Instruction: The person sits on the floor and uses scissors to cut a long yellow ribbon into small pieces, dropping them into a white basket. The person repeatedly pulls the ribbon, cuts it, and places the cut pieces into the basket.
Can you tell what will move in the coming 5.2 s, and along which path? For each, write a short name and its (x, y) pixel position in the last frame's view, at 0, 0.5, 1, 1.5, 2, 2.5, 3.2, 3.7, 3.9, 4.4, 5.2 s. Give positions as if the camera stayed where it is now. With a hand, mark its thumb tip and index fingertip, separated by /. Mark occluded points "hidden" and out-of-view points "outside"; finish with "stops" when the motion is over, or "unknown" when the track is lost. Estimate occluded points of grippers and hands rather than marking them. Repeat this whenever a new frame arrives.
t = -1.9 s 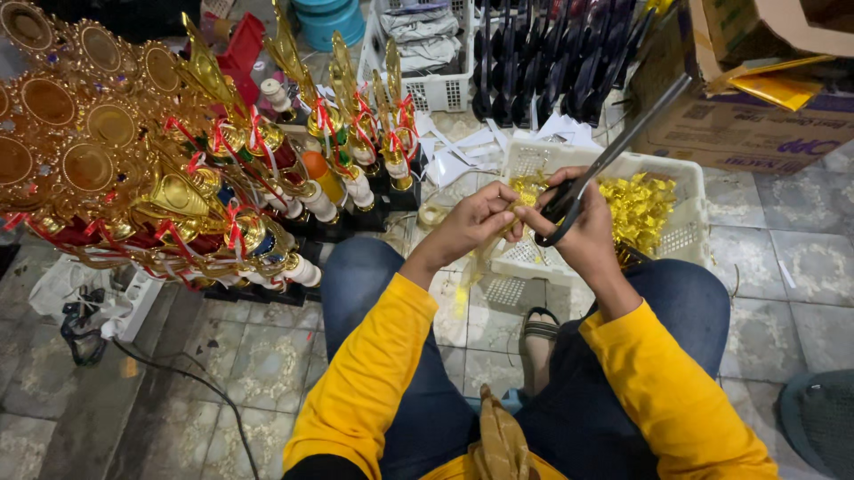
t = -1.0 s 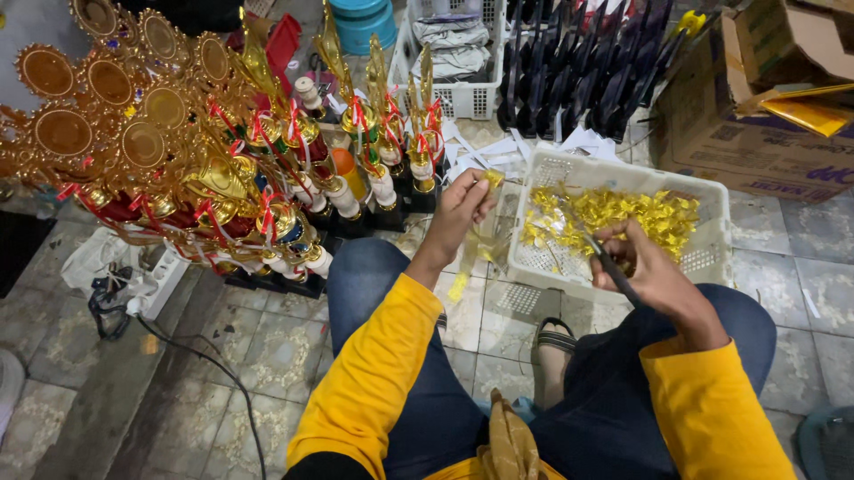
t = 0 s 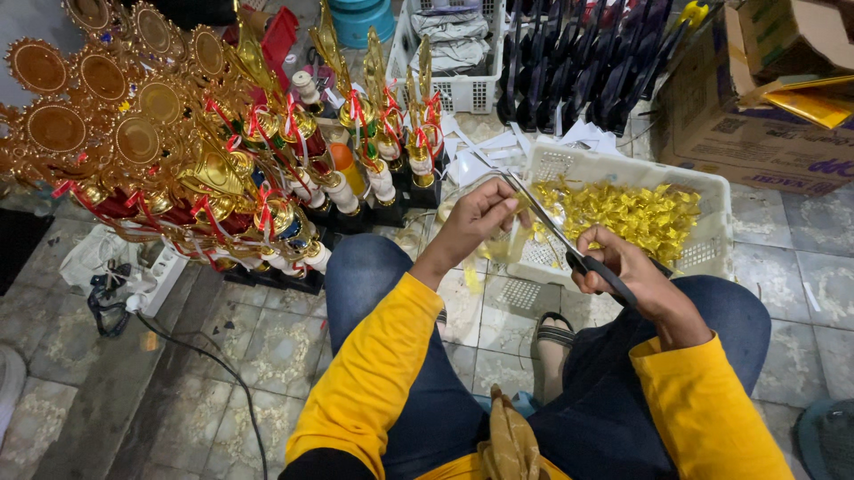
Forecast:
black-handled scissors: (563, 240) (566, 239) (577, 221) (612, 173) (607, 188) (599, 194) (640, 193) (536, 276) (508, 312) (483, 348) (562, 258)
long yellow ribbon: (502, 229) (507, 231) (510, 231) (528, 240) (535, 243) (543, 250) (572, 256) (533, 243) (509, 239) (476, 261) (465, 274)
left hand: (517, 200)/(521, 201) (520, 206)/(522, 207) (523, 210)/(528, 208) (550, 219)/(560, 216) (546, 220)/(550, 212) (551, 222)/(550, 217) (488, 215)/(496, 208) (528, 222)/(549, 220) (504, 201)/(522, 197) (487, 188)/(509, 187) (515, 225)/(522, 201)
right hand: (579, 278)/(574, 254) (584, 278)/(576, 255) (575, 266)/(582, 225) (564, 216)/(591, 195) (560, 231)/(607, 186) (558, 229)/(600, 192) (612, 217)/(653, 191) (553, 291)/(556, 256) (537, 327)/(524, 288) (511, 360)/(503, 314) (568, 291)/(561, 265)

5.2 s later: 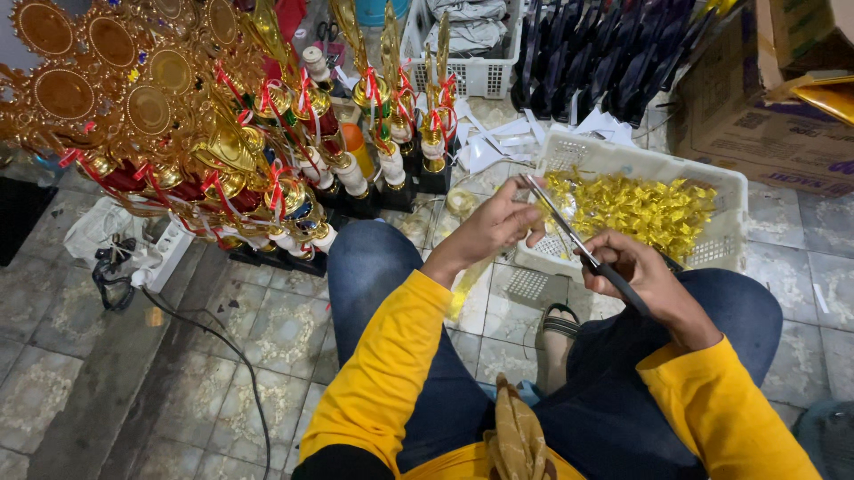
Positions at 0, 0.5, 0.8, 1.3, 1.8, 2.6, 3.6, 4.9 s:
black-handled scissors: (582, 248) (580, 252) (579, 253) (601, 223) (595, 189) (595, 185) (510, 339) (556, 312)
long yellow ribbon: (483, 260) (487, 261) (504, 251) (519, 242) (544, 231) (561, 221) (519, 240) (538, 190)
left hand: (538, 212)/(546, 188) (541, 223)/(547, 222) (541, 219)/(545, 224) (550, 215)/(545, 225) (566, 221)/(564, 225) (563, 221)/(565, 219) (508, 178)/(533, 174) (531, 206)/(535, 222)
right hand: (587, 282)/(580, 255) (592, 293)/(582, 264) (590, 290)/(582, 263) (584, 264)/(593, 236) (563, 226)/(595, 189) (575, 214)/(605, 185) (547, 342)/(528, 309) (543, 325)/(546, 290)

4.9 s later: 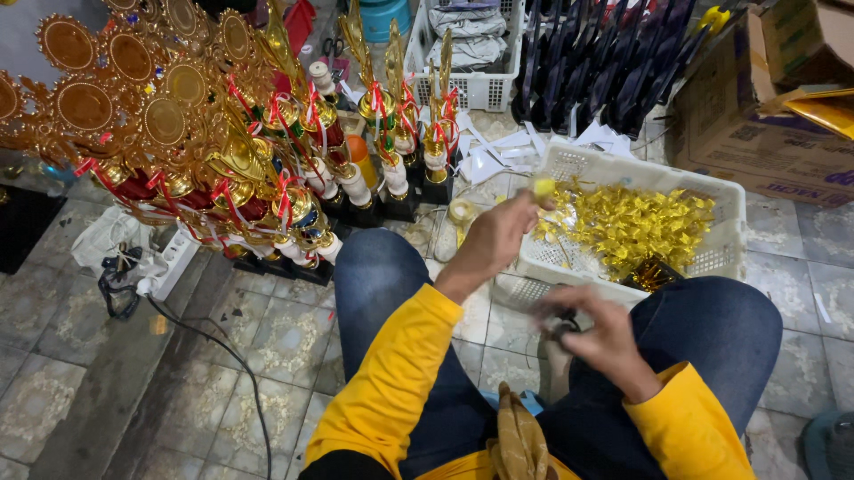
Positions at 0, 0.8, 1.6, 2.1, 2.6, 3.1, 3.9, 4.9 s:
black-handled scissors: (558, 317) (663, 207) (613, 239) (573, 268) (571, 268) (576, 266) (620, 204) (582, 216)
long yellow ribbon: (539, 197) (567, 234) (512, 249) (521, 238) (526, 248) (526, 262) (539, 258) (539, 273)
left hand: (533, 213)/(536, 229) (590, 255)/(593, 206) (512, 240)/(511, 236) (524, 223)/(532, 225) (538, 229)/(534, 233) (546, 230)/(549, 235) (561, 234)/(567, 245) (555, 243)/(554, 237)
right hand: (545, 331)/(548, 296) (596, 236)/(630, 221) (586, 277)/(610, 233) (576, 300)/(568, 276) (576, 302)/(574, 279) (582, 301)/(573, 278) (575, 241)/(603, 211) (567, 250)/(593, 208)

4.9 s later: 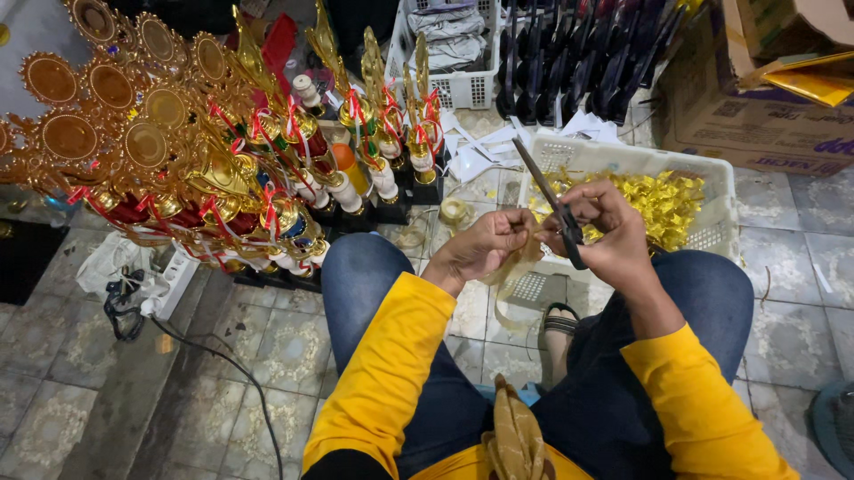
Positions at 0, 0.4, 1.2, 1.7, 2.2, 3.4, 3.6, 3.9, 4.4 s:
black-handled scissors: (552, 205) (552, 203) (554, 194) (516, 276) (495, 330) (574, 266) (574, 259) stops
long yellow ribbon: (518, 264) (516, 264) (541, 215) (520, 202) (492, 236) (497, 213) (514, 231) (515, 234) (519, 236)
left hand: (533, 234)/(532, 228) (536, 243)/(551, 226) (545, 223)/(567, 252) (513, 196)/(540, 188) (480, 179)/(504, 171) (504, 192)/(524, 200) (521, 213)/(526, 234) (529, 221)/(544, 240) (531, 225)/(535, 249)
right hand: (541, 239)/(562, 197) (535, 241)/(559, 195) (563, 222)/(580, 189) (542, 294)/(539, 264) (524, 341)/(517, 311) (591, 308)/(577, 276) (589, 299)/(574, 266) (586, 297)/(577, 267) (589, 298)/(585, 269)

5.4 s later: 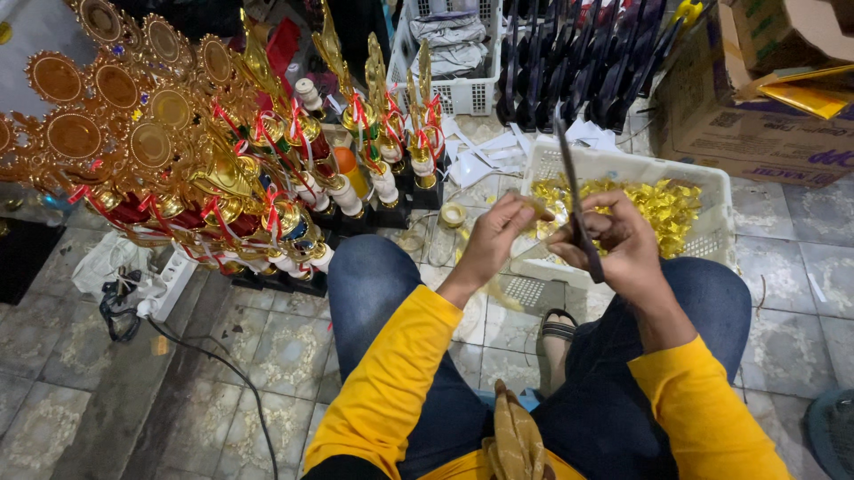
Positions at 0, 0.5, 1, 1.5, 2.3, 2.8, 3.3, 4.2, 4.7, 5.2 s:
black-handled scissors: (576, 203) (577, 187) (576, 186) (579, 186) (629, 149) (709, 107) (722, 112) (763, 112) (544, 193) (499, 292)
long yellow ribbon: (520, 233) (538, 240) (537, 241) (535, 241) (563, 225) (591, 195) (597, 191) (612, 198) (531, 221) (486, 230)
left hand: (533, 209)/(551, 219) (541, 216)/(555, 235) (549, 220)/(552, 245) (550, 224)/(555, 243) (553, 247)/(577, 228) (538, 248)/(554, 217) (530, 248)/(546, 250) (519, 256)/(518, 273) (513, 206)/(541, 210) (468, 185)/(493, 177)
right hand: (550, 256)/(577, 206) (552, 218)/(592, 187) (552, 222)/(586, 187) (552, 222)/(587, 187) (586, 188)/(629, 152) (652, 142)/(709, 114) (664, 140)/(726, 119) (703, 143)/(765, 124) (538, 222)/(563, 199) (518, 316)/(514, 285)

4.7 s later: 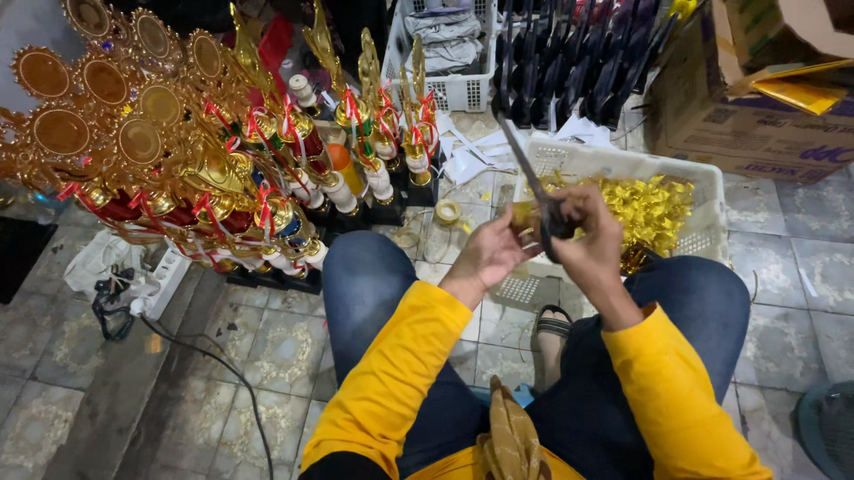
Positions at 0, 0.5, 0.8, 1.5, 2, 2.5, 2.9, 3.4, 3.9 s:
black-handled scissors: (536, 189) (492, 288) (472, 316) (547, 281) (563, 252) (566, 255) (564, 252) (589, 180) (568, 179)
long yellow ribbon: (524, 217) (479, 227) (470, 243) (459, 235) (513, 229) (518, 232) (515, 243) (535, 230) (534, 226)
left hand: (507, 203)/(535, 206) (462, 182)/(486, 173) (456, 178)/(483, 178) (471, 183)/(488, 194) (521, 224)/(526, 244) (527, 225)/(536, 247) (527, 224)/(534, 245) (540, 225)/(549, 248) (525, 221)/(540, 207)
right hand: (531, 218)/(555, 196) (512, 312)/(507, 281) (499, 337)/(487, 301) (528, 318)/(543, 268) (573, 291)/(564, 264) (576, 294)/(569, 268) (572, 290)/(572, 268) (551, 226)/(583, 187) (541, 222)/(575, 180)

